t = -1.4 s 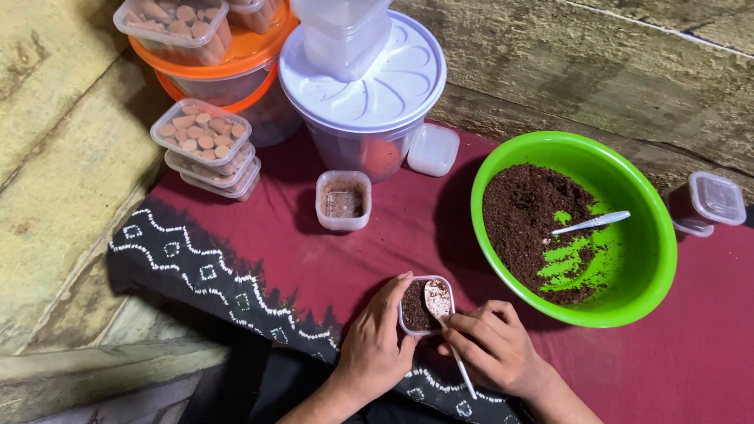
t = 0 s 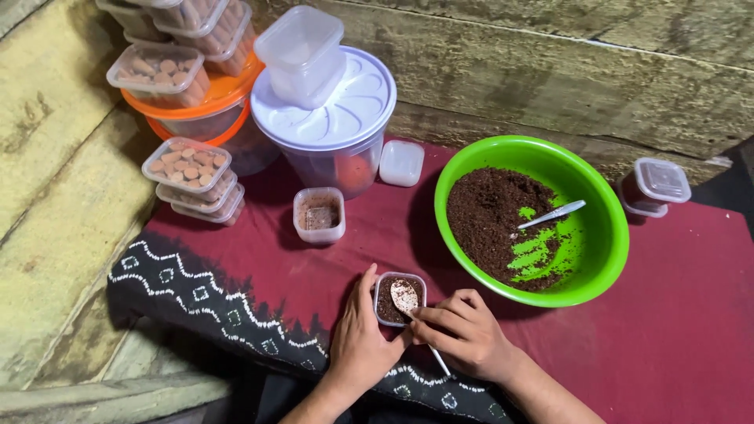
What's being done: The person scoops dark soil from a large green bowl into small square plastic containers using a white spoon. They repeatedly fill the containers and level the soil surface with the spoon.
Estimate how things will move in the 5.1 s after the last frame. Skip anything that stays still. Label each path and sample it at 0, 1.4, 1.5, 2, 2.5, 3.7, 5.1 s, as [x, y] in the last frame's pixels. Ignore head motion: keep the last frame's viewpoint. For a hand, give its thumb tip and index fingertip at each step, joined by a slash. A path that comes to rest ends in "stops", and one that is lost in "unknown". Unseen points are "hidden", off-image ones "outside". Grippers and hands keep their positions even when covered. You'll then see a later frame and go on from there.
left hand: [421, 329]/[370, 268] [411, 334]/[367, 270] [407, 334]/[368, 271] [414, 333]/[373, 273] [395, 332]/[378, 275] [390, 324]/[375, 274] [417, 333]/[379, 275]

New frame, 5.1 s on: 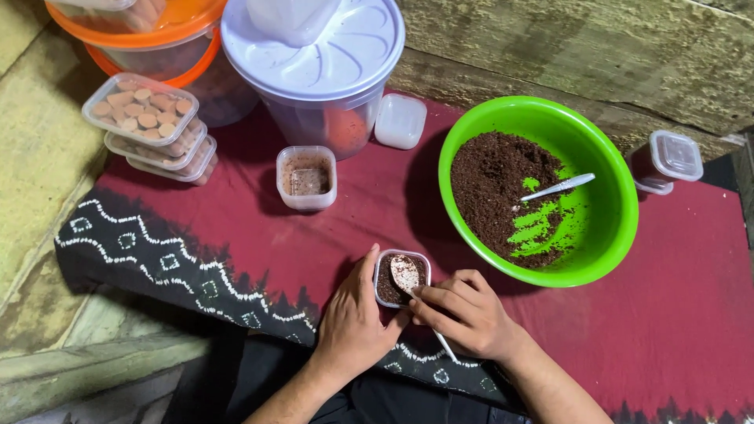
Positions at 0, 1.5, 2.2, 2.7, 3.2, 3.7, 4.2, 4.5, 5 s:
small square plastic container of soil: [402, 278] [408, 287] [405, 283] [389, 269] [412, 158] [404, 156] [409, 164] [417, 173] [421, 174]
white spoon: [424, 305] [437, 311] [441, 312] [498, 329] [589, 173] [537, 171] [567, 183] [552, 194] [558, 186]
left hand: [411, 309]/[374, 248] [411, 322]/[384, 249] [403, 319]/[376, 248] [395, 302]/[361, 225] [427, 187]/[396, 129] [416, 186]/[382, 124] [423, 196]/[391, 130] [429, 205]/[399, 136] [430, 206]/[400, 135]
right hand: [412, 314]/[414, 304] [429, 317]/[429, 312] [433, 324]/[434, 310] [496, 347]/[491, 331] [585, 172]/[582, 168] [528, 178]/[525, 169] [567, 186]/[576, 176] [544, 199]/[547, 187] [556, 186]/[561, 178]

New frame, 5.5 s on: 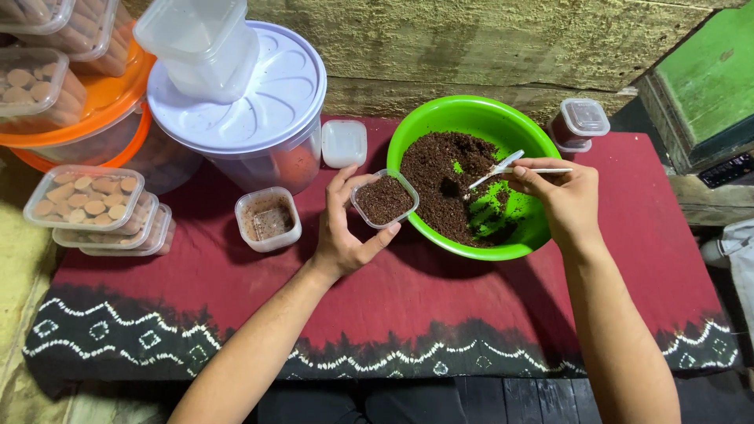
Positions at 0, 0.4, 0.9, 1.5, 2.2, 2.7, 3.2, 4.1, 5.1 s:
small square plastic container of soil: [384, 199] [386, 207] [381, 243] [353, 261] [368, 263] [366, 264] stops
white spoon: [509, 171] [516, 173] [443, 216] [377, 270] [414, 278] [407, 276] [402, 281] [394, 294] [388, 289]
left hand: [398, 228]/[353, 166] [401, 235]/[355, 174] [394, 274]/[352, 205] [361, 289]/[332, 222] [373, 295]/[341, 222] [373, 297]/[338, 222] [374, 299]/[339, 220] [373, 305]/[352, 236] [372, 301]/[350, 247]
right hand: [511, 168]/[514, 160] [515, 171]/[519, 162] [444, 222]/[445, 206] [391, 289]/[381, 284] [412, 282]/[407, 280] [407, 283]/[404, 280] [400, 291]/[398, 289] [392, 303]/[388, 300] [385, 296]/[389, 294]

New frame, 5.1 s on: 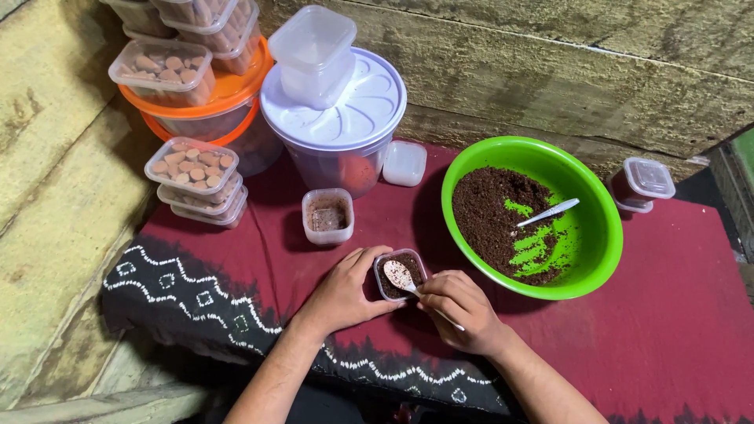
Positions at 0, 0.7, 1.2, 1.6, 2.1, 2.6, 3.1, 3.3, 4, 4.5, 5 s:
right hand: [419, 303]/[423, 301] [420, 304]/[423, 302] [422, 304]/[421, 303] [418, 302]/[420, 301] [420, 305]/[425, 303] [426, 305]/[430, 301] [424, 305]/[427, 302] [420, 306]/[422, 300] [419, 308]/[421, 304] [424, 315]/[426, 307] [422, 318]/[425, 311]

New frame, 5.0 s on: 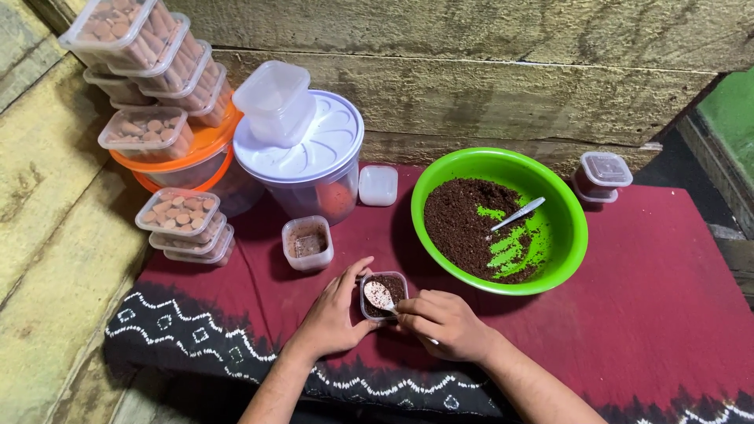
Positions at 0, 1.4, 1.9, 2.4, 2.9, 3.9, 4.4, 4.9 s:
small square plastic container of soil: [384, 296] [382, 292] [382, 289] [385, 267] [385, 265] [386, 265] [381, 266] [378, 266]
white spoon: [401, 313] [397, 310] [401, 308] [404, 288] [405, 279] [402, 283] [395, 282] [390, 283]
left hand: [386, 325]/[371, 260] [383, 322]/[371, 257] [381, 327]/[372, 250] [377, 301]/[393, 237] [381, 295]/[387, 227] [379, 295]/[386, 225] stops
right hand: [398, 326]/[400, 319] [400, 319]/[401, 316] [401, 314]/[401, 315] [397, 293]/[397, 293] [399, 285]/[399, 285] [399, 288]/[398, 290] [393, 288]/[390, 288] [390, 291]/[390, 288]

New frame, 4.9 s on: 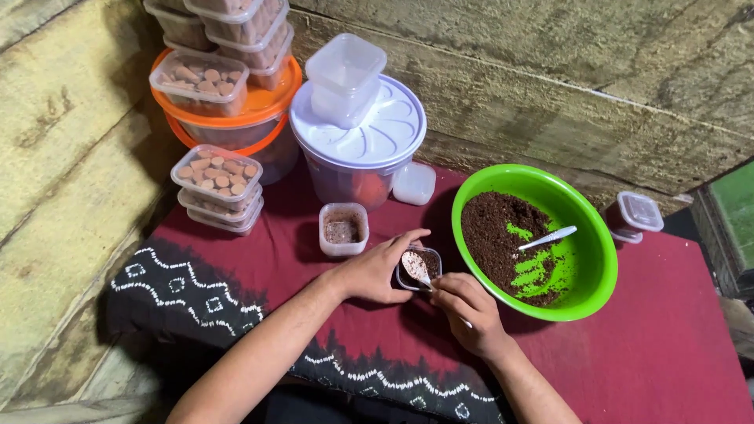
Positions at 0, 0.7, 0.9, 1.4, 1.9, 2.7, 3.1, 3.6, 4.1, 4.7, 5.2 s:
white spoon: [435, 290] [448, 290] [450, 292] [445, 295] [439, 291] [449, 290] [452, 287] [447, 289] stops
left hand: [409, 295]/[430, 232] [415, 299]/[438, 232] [417, 299]/[440, 233] [420, 300]/[430, 226] [412, 300]/[427, 225] [416, 301]/[432, 225] [418, 302]/[433, 225] [418, 304]/[434, 226] [426, 302]/[434, 225] stops
right hand: [433, 298]/[435, 295] [452, 297]/[445, 297] [452, 297]/[447, 300] [443, 303]/[445, 298] [437, 297]/[435, 297] [442, 294]/[442, 295] [451, 293]/[447, 295] [447, 296]/[443, 297] stops

